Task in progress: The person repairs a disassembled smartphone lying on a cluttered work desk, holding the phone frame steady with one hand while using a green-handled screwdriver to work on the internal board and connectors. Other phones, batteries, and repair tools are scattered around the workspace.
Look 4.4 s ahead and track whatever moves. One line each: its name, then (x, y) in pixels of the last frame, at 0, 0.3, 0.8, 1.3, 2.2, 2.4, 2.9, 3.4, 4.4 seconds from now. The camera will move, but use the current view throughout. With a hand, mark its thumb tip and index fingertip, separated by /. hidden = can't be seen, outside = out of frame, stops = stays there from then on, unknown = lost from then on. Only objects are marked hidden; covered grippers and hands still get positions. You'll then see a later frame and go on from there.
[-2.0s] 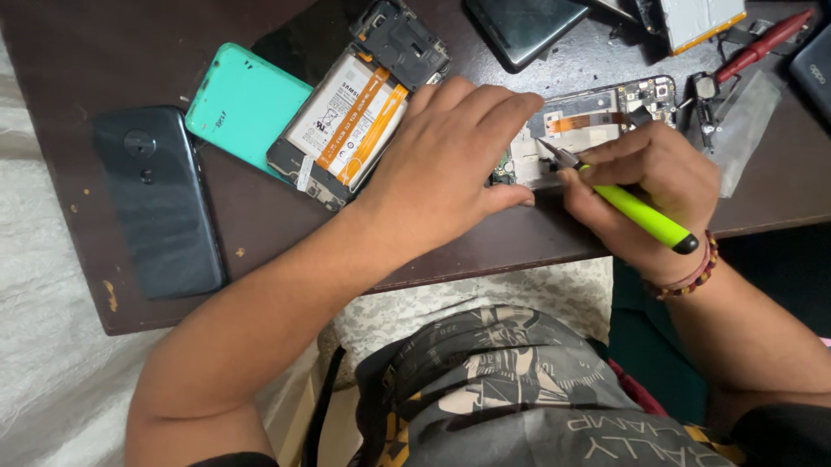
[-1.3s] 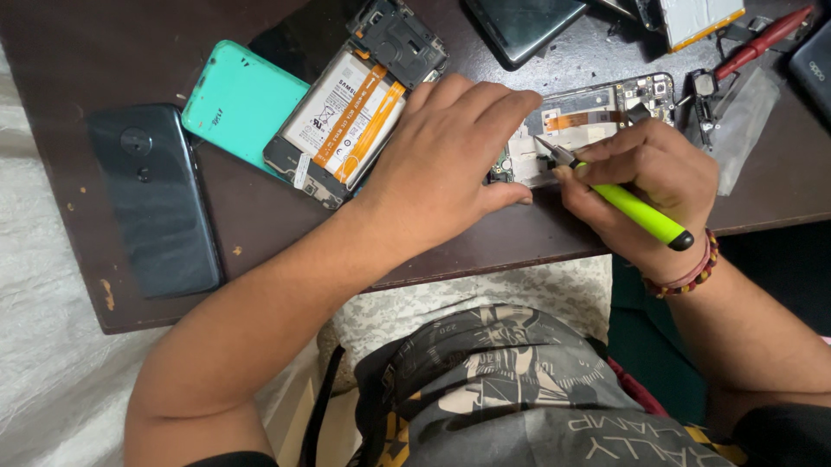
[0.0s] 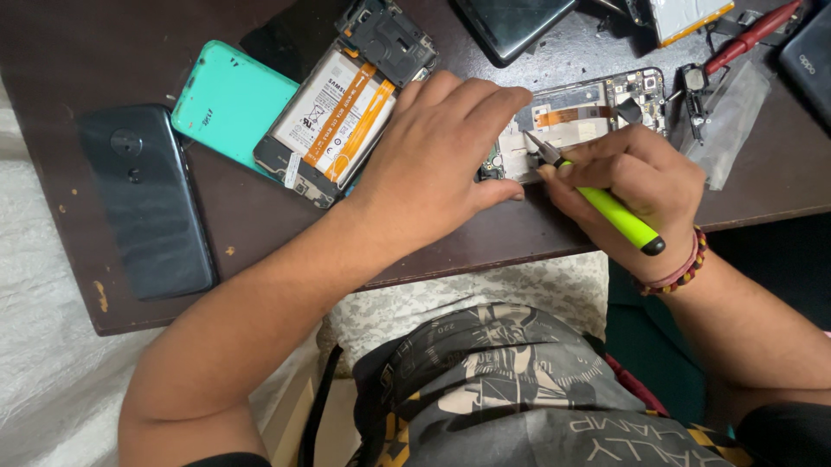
green-handled screwdriver: (600, 197) (609, 164) (609, 164) (599, 171) (607, 167) (602, 167) (602, 169) (606, 164) (598, 172)
left hand: (514, 194)/(524, 90) (526, 175)/(538, 67) unknown
right hand: (550, 177)/(582, 177) (565, 143)/(599, 143) (552, 146)/(581, 141) (549, 153)/(578, 152) (552, 143)/(581, 141) (549, 146)/(577, 144) (549, 143)/(579, 144) (552, 143)/(580, 140) (546, 149)/(578, 153)

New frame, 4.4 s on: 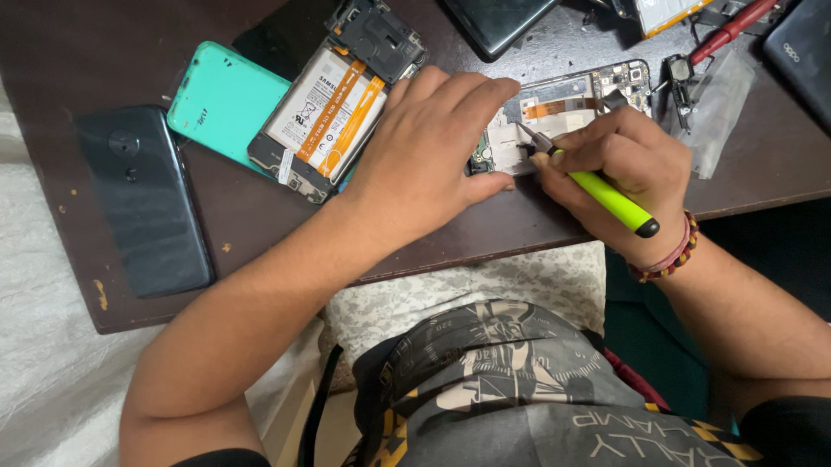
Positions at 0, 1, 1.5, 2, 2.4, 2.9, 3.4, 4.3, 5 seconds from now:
green-handled screwdriver: (591, 183) (588, 175) (594, 175) (581, 176) (587, 179) (578, 178) (580, 181) (574, 178) (571, 182)
right hand: (539, 161)/(570, 165) (540, 158)/(566, 157) (542, 155)/(571, 153) (532, 155)/(558, 156) (538, 159)/(566, 158) (530, 160)/(557, 159) (533, 162)/(560, 161) (524, 156)/(552, 157) (521, 163)/(548, 163)

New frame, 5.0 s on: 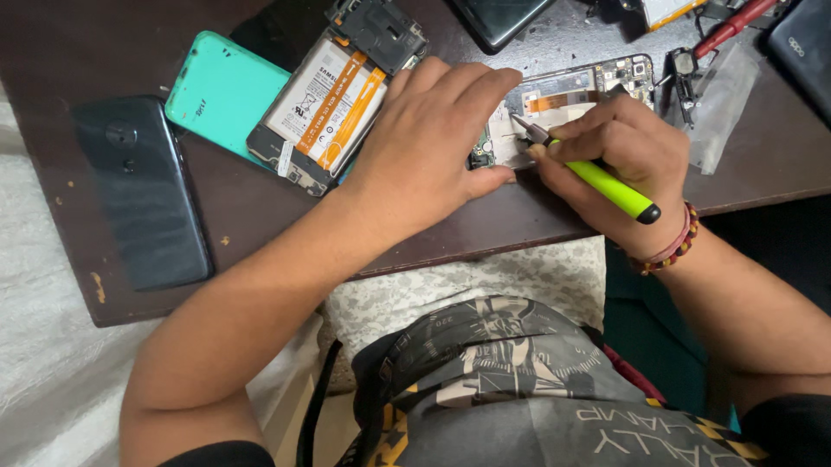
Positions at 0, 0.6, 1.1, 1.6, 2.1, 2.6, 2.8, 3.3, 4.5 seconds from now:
green-handled screwdriver: (588, 171) (592, 170) (587, 170) (594, 169) (590, 169) (587, 166) (589, 173) (581, 163) (600, 134)
left hand: (502, 180)/(514, 72) (504, 178)/(514, 65) (503, 179)/(515, 70) (502, 178)/(512, 64) (502, 179)/(512, 69) (501, 179)/(513, 69) (498, 179)/(508, 67) (502, 179)/(513, 69) (496, 165)/(502, 29)
right hand: (536, 153)/(565, 152) (541, 148)/(574, 149) (537, 150)/(569, 150) (541, 145)/(571, 146) (536, 147)/(565, 150) (542, 147)/(571, 148) (536, 148)/(565, 149) (536, 146)/(566, 146) (539, 132)/(559, 114)

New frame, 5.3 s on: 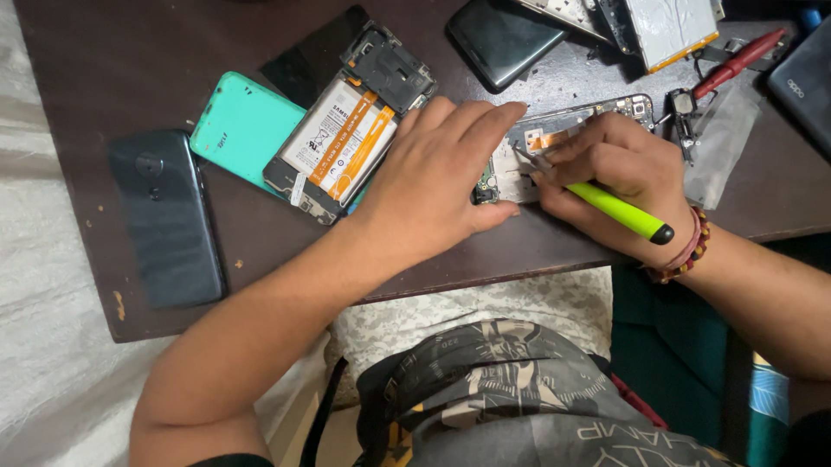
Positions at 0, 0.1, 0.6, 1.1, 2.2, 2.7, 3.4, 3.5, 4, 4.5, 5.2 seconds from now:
green-handled screwdriver: (595, 196) (593, 198) (597, 200) (590, 200) (534, 197) (543, 191) (522, 191) (522, 191) (541, 181) (713, 67) (630, 205)
left hand: (508, 216)/(518, 103) (508, 217)/(518, 105) (508, 218)/(516, 104) (506, 218)/(516, 107) (500, 221)/(513, 97) (512, 208)/(528, 82) (501, 202)/(522, 77) (502, 202)/(521, 77) (510, 215)/(517, 80) (509, 215)/(512, 90) (507, 213)/(510, 88)
right hand: (539, 186)/(560, 178) (540, 186)/(561, 181) (542, 186)/(565, 183) (537, 184)/(558, 179) (535, 173)/(519, 145) (546, 162)/(536, 144) (538, 152)/(541, 135) (539, 151)/(538, 132) (539, 157)/(534, 141) (619, 45)/(605, 50) (555, 192)/(576, 179)

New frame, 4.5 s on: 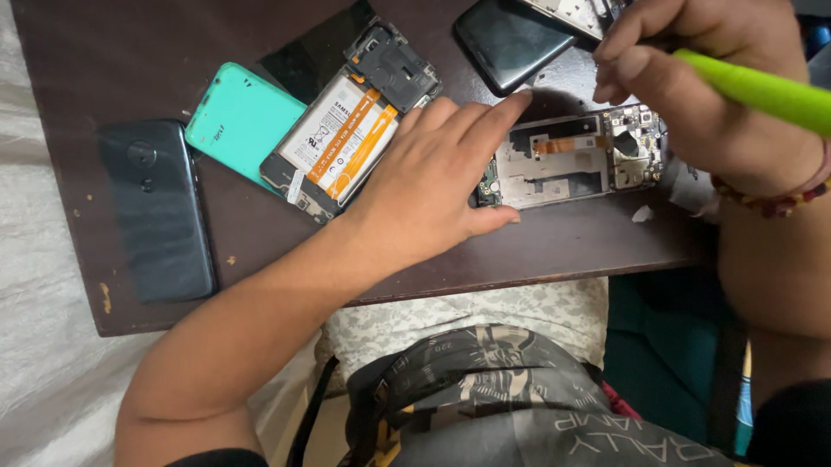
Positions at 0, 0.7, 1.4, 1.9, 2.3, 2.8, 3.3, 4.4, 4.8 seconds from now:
green-handled screwdriver: (727, 80) (633, 218) (601, 197) (591, 199) (595, 194) (599, 195) (614, 191) (618, 197) (610, 191)
left hand: (509, 222)/(519, 94) (507, 220)/(517, 92) (505, 220)/(510, 94) (503, 222)/(511, 99) (504, 223)/(512, 97) (505, 223)/(513, 107) (499, 171)/(512, 156) (497, 174)/(494, 160) (504, 201)/(509, 125)
right hand: (631, 54)/(617, 58) (558, 201)/(580, 189) (538, 185)/(555, 172) (535, 185)/(555, 178) (539, 180)/(560, 173) (538, 182)/(561, 175) (548, 186)/(575, 173) (553, 191)/(579, 179) (546, 185)/(570, 175)

